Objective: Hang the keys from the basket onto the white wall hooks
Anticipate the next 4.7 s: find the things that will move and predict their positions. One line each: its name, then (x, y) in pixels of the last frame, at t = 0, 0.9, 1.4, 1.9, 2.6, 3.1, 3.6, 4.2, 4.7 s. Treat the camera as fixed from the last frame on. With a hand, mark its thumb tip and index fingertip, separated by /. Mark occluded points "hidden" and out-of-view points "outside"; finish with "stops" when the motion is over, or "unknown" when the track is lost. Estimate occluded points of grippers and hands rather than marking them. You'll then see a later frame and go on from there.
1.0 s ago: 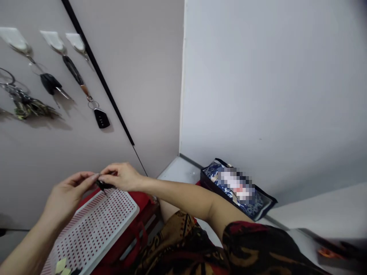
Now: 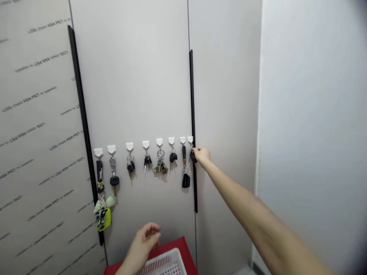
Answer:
lanyard keychain with neon yellow fob: (102, 205) (102, 205) (102, 205) (93, 198) (99, 173) outside outside stops
black keys with metal clip: (114, 179) (114, 179) (114, 179) (101, 160) (91, 143) hidden hidden hidden hidden
black key bunch on ring: (131, 166) (131, 166) (131, 166) (131, 166) (131, 166) (131, 166) (131, 166) (124, 148) hidden
black-headed keys: (147, 160) (147, 160) (147, 160) (146, 159) (131, 167) (149, 274) hidden hidden hidden
left hand: (162, 235)/(159, 232) (132, 196)/(113, 167) (116, 177)/(95, 170) (99, 157)/(100, 154) (89, 137)/(88, 139) (138, 270)/(143, 245) (134, 177)/(124, 170) (127, 150)/(128, 148) outside/(144, 269)
right hand: (195, 149)/(193, 153) (141, 257)/(131, 222) (174, 208)/(158, 201) (145, 163)/(149, 154) (136, 158)/(130, 160) (153, 259)/(148, 271) (157, 166)/(161, 157) (154, 155)/(150, 157) (168, 219)/(164, 211)

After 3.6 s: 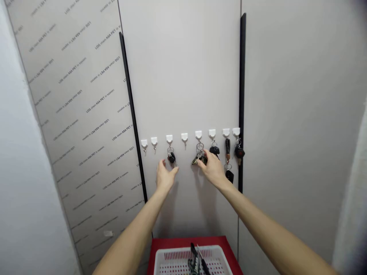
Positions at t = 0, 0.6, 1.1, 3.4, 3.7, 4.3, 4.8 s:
black car fob with leather strap: (228, 163) (228, 163) (228, 163) outside stops
black key bunch on ring: (171, 157) (166, 140) hidden hidden hidden hidden hidden
left hand: (177, 168)/(166, 160) (172, 142)/(171, 140) (185, 274)/(190, 255) outside/(179, 270) (178, 198)/(185, 222) (182, 200)/(189, 228) (205, 257)/(203, 253)
right hand: (199, 159)/(202, 150) (198, 147)/(193, 150) (214, 215)/(208, 206) outside/(211, 274) (199, 192)/(201, 214) (197, 195)/(200, 219) (199, 247)/(211, 259)

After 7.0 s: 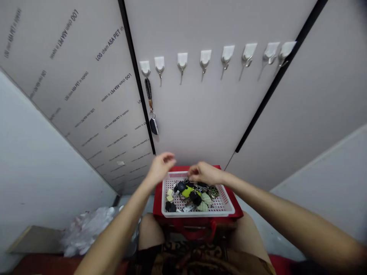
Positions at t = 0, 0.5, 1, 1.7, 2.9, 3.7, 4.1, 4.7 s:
lanyard keychain with neon yellow fob: (193, 195) (196, 195) (195, 172) (182, 159) (178, 169) (161, 114) (163, 124) (170, 122)
left hand: (175, 161)/(176, 157) (187, 200)/(191, 189) (188, 175)/(182, 163) (164, 159)/(164, 150) (178, 131)/(181, 137) (161, 76)/(163, 87) (166, 99)/(167, 101) (189, 187)/(192, 178)
right hand: (191, 180)/(189, 181) (213, 197)/(205, 191) (216, 192)/(206, 181) (211, 152)/(211, 155) (177, 129)/(175, 130) (157, 69)/(162, 76) (161, 86)/(165, 93) (205, 183)/(199, 179)

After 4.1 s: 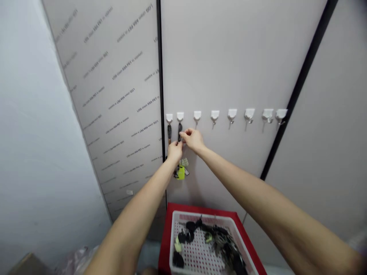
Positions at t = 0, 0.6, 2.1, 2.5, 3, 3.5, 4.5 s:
brass key bunch: (217, 239) (218, 242) (200, 232) (205, 192) (194, 139) (196, 140) (193, 140)
round black-headed keys: hidden hidden hidden (196, 231) (196, 231) (196, 231) (198, 220)
left hand: (183, 141)/(184, 143) (201, 235)/(205, 223) (202, 216)/(202, 217) (208, 176)/(205, 174) (197, 127)/(196, 125) (195, 147)/(195, 142) (193, 215)/(193, 212)
right hand: (181, 132)/(183, 137) (219, 233)/(212, 226) (207, 224)/(202, 222) (211, 178)/(209, 181) (202, 124)/(201, 126) (207, 137)/(204, 135) (208, 218)/(206, 223)

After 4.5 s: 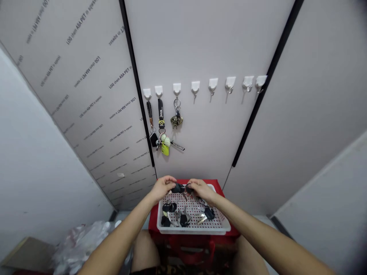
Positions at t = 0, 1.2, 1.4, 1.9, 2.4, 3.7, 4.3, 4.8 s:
black key bunch on ring: (170, 207) (170, 207) (170, 207) (174, 207) (178, 201) (209, 106) (210, 109) (210, 109)
black-headed keys: (184, 220) (184, 220) (184, 220) (184, 220) (184, 220) (184, 220) (185, 218) (185, 209)
round black-headed keys: (179, 189) (193, 103) (193, 107) stops
left hand: (176, 186)/(176, 183) (195, 110)/(194, 98) (194, 113)/(193, 102) (174, 204)/(178, 199) (178, 196)/(180, 194) (208, 118)/(208, 106) (184, 218)/(188, 208) (186, 220)/(188, 209)
right hand: (189, 186)/(187, 190) (198, 93)/(198, 95) (198, 98)/(196, 98) (192, 198)/(187, 196) (188, 200)/(186, 197) (215, 94)/(216, 97) (196, 213)/(191, 211) (194, 208)/(198, 216)

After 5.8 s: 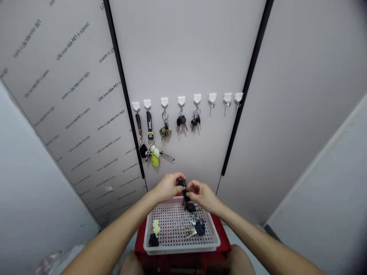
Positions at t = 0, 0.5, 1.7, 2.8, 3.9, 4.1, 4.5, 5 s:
black keys with metal clip: (198, 228) (198, 228) (198, 228) (198, 228) (198, 228) (198, 228) (201, 236) (205, 235)
black-headed keys: (183, 187) (187, 178) (210, 116) stops
black remote key with red button: (190, 207) (190, 207) (190, 207) (188, 201) (228, 114) (223, 119) stops
left hand: (181, 188)/(186, 183) (185, 175)/(191, 176) (200, 146)/(204, 133) (187, 195)/(187, 196) (219, 142)/(219, 135) (206, 165)/(206, 159) (189, 240)/(192, 230) (197, 239)/(197, 236)
right hand: (187, 194)/(187, 192) (191, 178)/(187, 176) (220, 115)/(217, 113) (191, 196)/(189, 197) (232, 105)/(230, 109) unknown

